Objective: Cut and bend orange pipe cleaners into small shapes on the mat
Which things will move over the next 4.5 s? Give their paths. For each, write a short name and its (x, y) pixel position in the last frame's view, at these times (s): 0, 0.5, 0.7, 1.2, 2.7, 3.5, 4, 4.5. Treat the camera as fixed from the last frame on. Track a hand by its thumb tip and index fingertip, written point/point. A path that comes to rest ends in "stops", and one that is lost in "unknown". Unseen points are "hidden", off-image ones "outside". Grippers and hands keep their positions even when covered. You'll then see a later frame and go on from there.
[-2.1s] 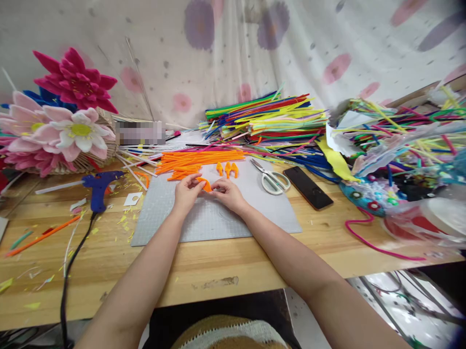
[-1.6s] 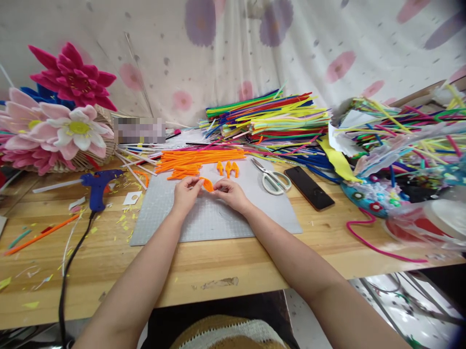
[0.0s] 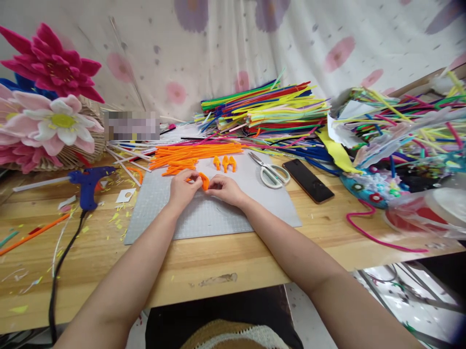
small orange pipe cleaner petal: (205, 181) (204, 181) (204, 180) (205, 181) (240, 160) stops
left hand: (199, 179)/(201, 179) (201, 174)/(201, 175) (200, 177)/(201, 176) (200, 177)/(202, 176) (196, 171)/(196, 179) (176, 165)/(174, 168) (178, 173)/(181, 176) (180, 179)/(180, 180)
right hand: (206, 192)/(208, 191) (207, 191)/(210, 189) (207, 190)/(210, 189) (207, 191)/(209, 190) (239, 165)/(239, 169) (228, 176)/(233, 182) (214, 183)/(225, 190) (214, 185)/(225, 190)

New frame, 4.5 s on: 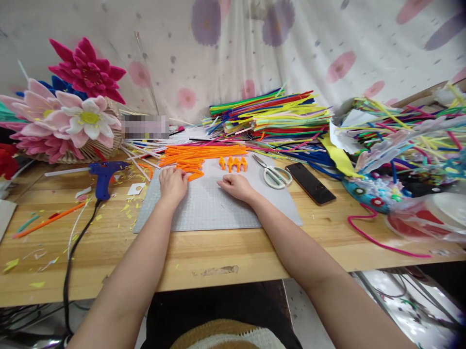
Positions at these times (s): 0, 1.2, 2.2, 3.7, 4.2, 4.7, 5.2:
bunch of short orange pipe cleaners: hidden (193, 175) (206, 176) (209, 179) stops
left hand: (187, 176)/(187, 177) (191, 176)/(190, 174) (204, 179)/(205, 175) (206, 177)/(201, 174) (215, 182)/(212, 178) (216, 183)/(214, 181) (211, 177)/(210, 176)
right hand: (219, 183)/(229, 188) (221, 181)/(221, 183) (216, 182)/(219, 181) (220, 176)/(217, 169) (221, 169)/(225, 168) (219, 171)/(222, 172) (217, 173)/(219, 172)

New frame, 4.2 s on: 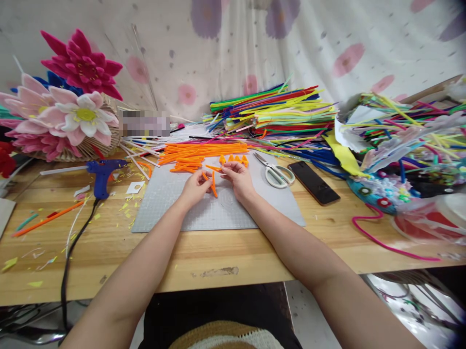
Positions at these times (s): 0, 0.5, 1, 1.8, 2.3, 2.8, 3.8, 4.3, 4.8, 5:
bunch of short orange pipe cleaners: (213, 179) (214, 181) (212, 179) (209, 179) (207, 180) (205, 184) (199, 180) (194, 179) (199, 174) (199, 175)
left hand: (215, 181)/(212, 177) (216, 182)/(214, 179) (211, 175)/(210, 175) (209, 175)/(208, 171) (202, 169)/(201, 171) (206, 171)/(204, 173) (191, 162)/(192, 170) (180, 157)/(180, 168) (191, 160)/(199, 165) (189, 160)/(195, 165)
right hand: (222, 167)/(226, 166) (220, 170)/(222, 171) (218, 172)/(220, 170) (212, 178)/(215, 178) (215, 182)/(211, 184) (214, 186)/(208, 187) (203, 188)/(206, 193) (203, 188)/(212, 195) (207, 181)/(213, 190) (204, 185)/(213, 193)

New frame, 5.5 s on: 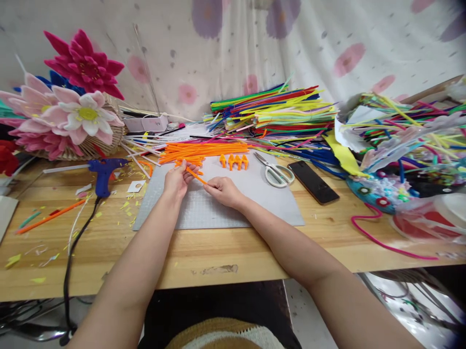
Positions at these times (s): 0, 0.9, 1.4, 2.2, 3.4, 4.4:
bunch of short orange pipe cleaners: (197, 176) (196, 159) (187, 149) (199, 168) (190, 166) (174, 170)
left hand: (185, 160)/(189, 164) (189, 144)/(196, 146) (186, 138)/(187, 139) (204, 166)/(201, 168) (192, 165)/(192, 166) (173, 165)/(176, 164)
right hand: (203, 185)/(216, 193) (198, 165)/(197, 173) (189, 158)/(188, 168) (200, 175)/(199, 183) (191, 176)/(190, 188) (193, 150)/(189, 150)

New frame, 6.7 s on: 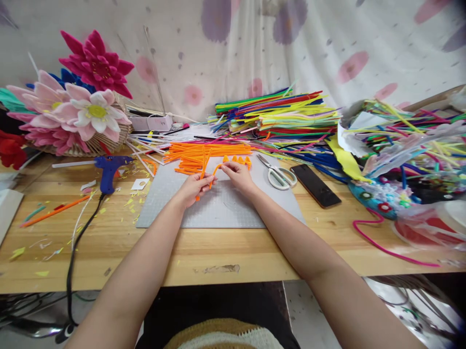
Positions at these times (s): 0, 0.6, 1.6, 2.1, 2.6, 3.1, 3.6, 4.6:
bunch of short orange pipe cleaners: (202, 177) (204, 177) (209, 177) (211, 177) (210, 177) (212, 178) (211, 176) (212, 182)
long orange pipe cleaner: (217, 169) (217, 175) (221, 175) (225, 173) (225, 172) (225, 175) (224, 174) (228, 177)
left hand: (216, 177)/(216, 179) (219, 176)/(219, 180) (222, 177)/(223, 181) (225, 182)/(227, 185) (227, 183)/(223, 186) (227, 187)/(220, 190) (224, 184)/(223, 187) (221, 181)/(220, 181)
right hand: (220, 166)/(220, 169) (219, 170)/(222, 171) (224, 165)/(220, 169) (228, 163)/(224, 166) (226, 163)/(223, 167) (225, 163)/(230, 168) (226, 163)/(231, 166) (223, 167)/(224, 163)

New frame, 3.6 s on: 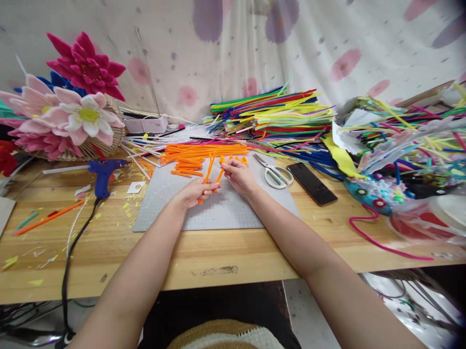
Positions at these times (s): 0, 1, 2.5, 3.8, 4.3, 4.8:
left hand: (220, 185)/(219, 188) (217, 182)/(216, 182) (211, 181)/(212, 180) (203, 173)/(204, 175) (204, 174)/(206, 175) (211, 178)/(209, 181)
right hand: (222, 164)/(227, 167) (219, 168)/(220, 164) (224, 166)/(226, 165) (221, 173)/(219, 164) (220, 175)/(217, 166) (227, 167)/(230, 162)

